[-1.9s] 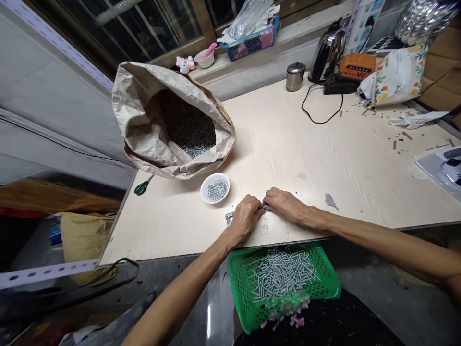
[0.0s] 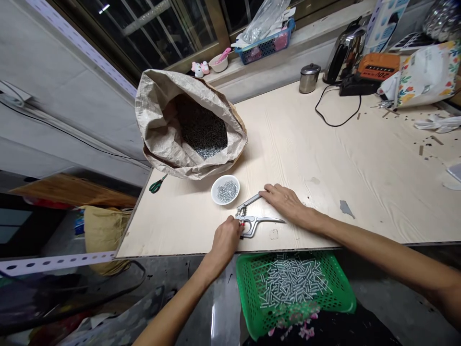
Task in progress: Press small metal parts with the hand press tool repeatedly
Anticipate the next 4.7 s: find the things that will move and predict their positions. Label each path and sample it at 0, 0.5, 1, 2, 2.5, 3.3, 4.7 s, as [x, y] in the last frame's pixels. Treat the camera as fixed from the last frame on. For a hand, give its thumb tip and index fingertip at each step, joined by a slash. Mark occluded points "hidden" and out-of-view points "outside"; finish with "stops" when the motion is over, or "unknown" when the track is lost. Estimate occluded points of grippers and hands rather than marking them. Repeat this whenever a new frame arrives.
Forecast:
small metal pin: hidden hidden hidden hidden hidden [226, 209] [246, 229]
left hand: [240, 228]/[241, 234] [250, 255]/[252, 261] [225, 193]/[226, 196] [235, 191]/[234, 194] [247, 202]/[241, 202] [230, 211]/[227, 210] [251, 233]/[245, 235]
right hand: [269, 198]/[264, 201] [271, 189]/[267, 196] [272, 189]/[266, 195] [255, 189]/[251, 186] [240, 196]/[242, 200] [235, 197]/[234, 196] [272, 222]/[273, 226]

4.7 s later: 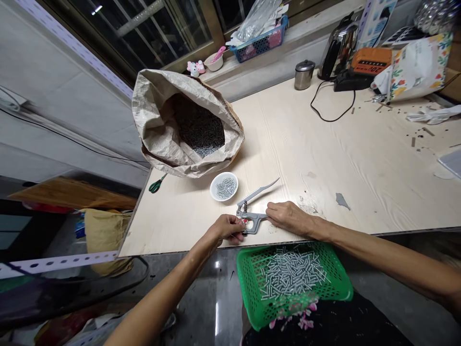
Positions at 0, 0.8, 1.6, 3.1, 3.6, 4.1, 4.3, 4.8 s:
small metal pin: [244, 223] hidden [243, 228] [243, 234] [244, 236] [244, 236] [244, 236] hidden
left hand: [250, 227]/[243, 229] [247, 227]/[246, 230] [244, 226]/[243, 231] [248, 238]/[241, 240] [249, 237]/[242, 238] [250, 236]/[241, 239] [250, 235]/[242, 239] [247, 230]/[243, 235]
right hand: [270, 216]/[271, 220] [267, 213]/[270, 212] [267, 218]/[270, 218] [263, 222]/[263, 223] [265, 233]/[255, 208] [271, 227]/[257, 200] [271, 226]/[257, 201] [268, 224]/[256, 204]

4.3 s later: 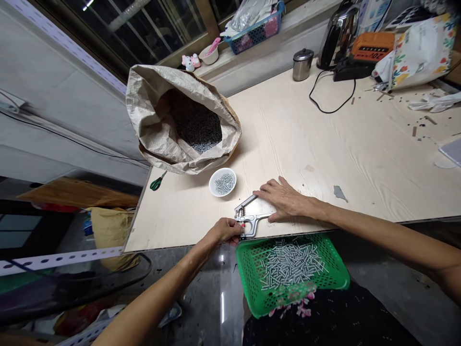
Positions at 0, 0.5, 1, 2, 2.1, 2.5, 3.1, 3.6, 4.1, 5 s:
silver hand press pliers: [253, 216] [252, 216] [264, 211] [249, 220] [249, 221] [250, 216] [245, 209] stops
left hand: [249, 229]/[240, 233] [246, 224]/[241, 230] [268, 217]/[268, 196] [283, 223]/[284, 219] [284, 225]/[285, 221] [243, 224]/[236, 232] [231, 219]/[229, 225] [218, 199]/[220, 201] [224, 189]/[223, 190] [225, 182]/[224, 185]
right hand: [269, 219]/[255, 195] [266, 218]/[254, 198] [276, 218]/[269, 201] [267, 188]/[266, 192] [265, 186]/[265, 191] [268, 183]/[266, 189] [268, 178]/[265, 184] [267, 180]/[265, 187] [268, 180]/[264, 187] [248, 200]/[247, 199]

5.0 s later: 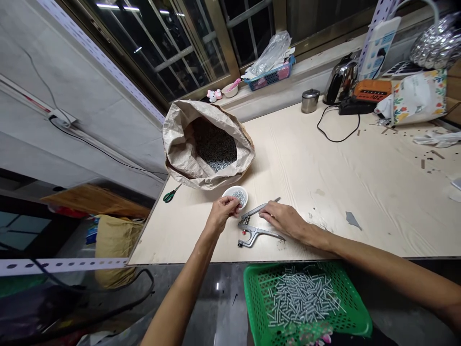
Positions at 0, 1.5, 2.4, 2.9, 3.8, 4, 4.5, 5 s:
silver hand press pliers: [255, 229] [256, 228] [257, 229] [262, 227] [269, 227] [254, 238] [252, 239] [254, 233]
left hand: [240, 199]/[238, 202] [246, 238]/[245, 242] [248, 240]/[244, 246] [263, 235]/[261, 218] [266, 226]/[264, 216] [243, 234]/[244, 232] [238, 239]/[238, 241] [231, 233]/[235, 233]
right hand: [261, 219]/[260, 218] [271, 228]/[271, 233] [276, 235]/[264, 209] [274, 232]/[262, 210] [276, 234]/[274, 219] [277, 225]/[276, 220] [267, 237]/[264, 230] [269, 238]/[269, 239]

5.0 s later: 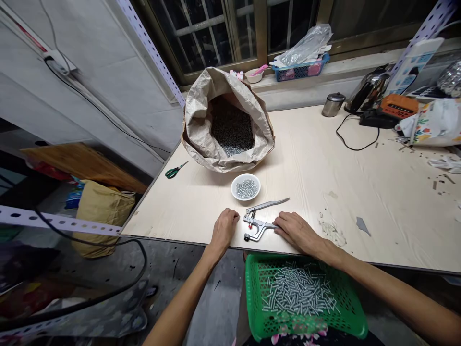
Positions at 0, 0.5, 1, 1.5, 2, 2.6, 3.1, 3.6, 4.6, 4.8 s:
left hand: [237, 218]/[240, 219] [242, 192]/[247, 192] [244, 184]/[246, 189] [250, 225]/[248, 229] [252, 227]/[248, 230] [251, 230]/[249, 234] [261, 246]/[265, 248] [250, 229]/[250, 234] [252, 233]/[245, 240] [254, 234]/[244, 241]
right hand: [276, 229]/[276, 229] [275, 228]/[276, 230] [275, 227]/[276, 230] [278, 225]/[279, 234] [279, 225]/[280, 234] [276, 229]/[277, 234] [282, 204]/[277, 207] [271, 227]/[273, 224] [274, 225]/[276, 229] [274, 226]/[275, 229]

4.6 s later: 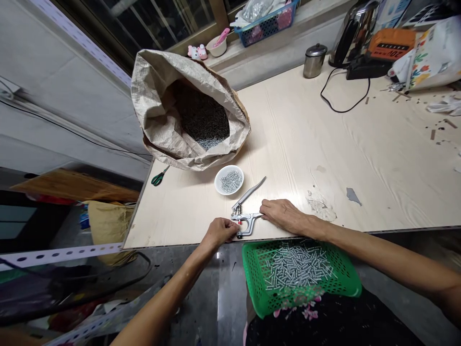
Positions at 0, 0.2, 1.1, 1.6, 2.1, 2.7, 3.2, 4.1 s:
silver hand press pliers: [249, 215] [249, 215] [249, 217] [260, 214] [257, 210] [248, 214] [252, 205] [252, 203]
left hand: [242, 226]/[236, 234] [244, 227]/[235, 235] [243, 228]/[237, 236] [262, 219]/[264, 198] [267, 209]/[264, 206] [235, 214]/[231, 221] [231, 225]/[231, 229] [233, 181]/[236, 183]
right hand: [263, 214]/[265, 217] [263, 215]/[265, 217] [267, 221]/[253, 195] [269, 221]/[256, 196] [268, 205]/[270, 206] [265, 218]/[263, 209] [264, 202]/[267, 204] [265, 201]/[267, 203]

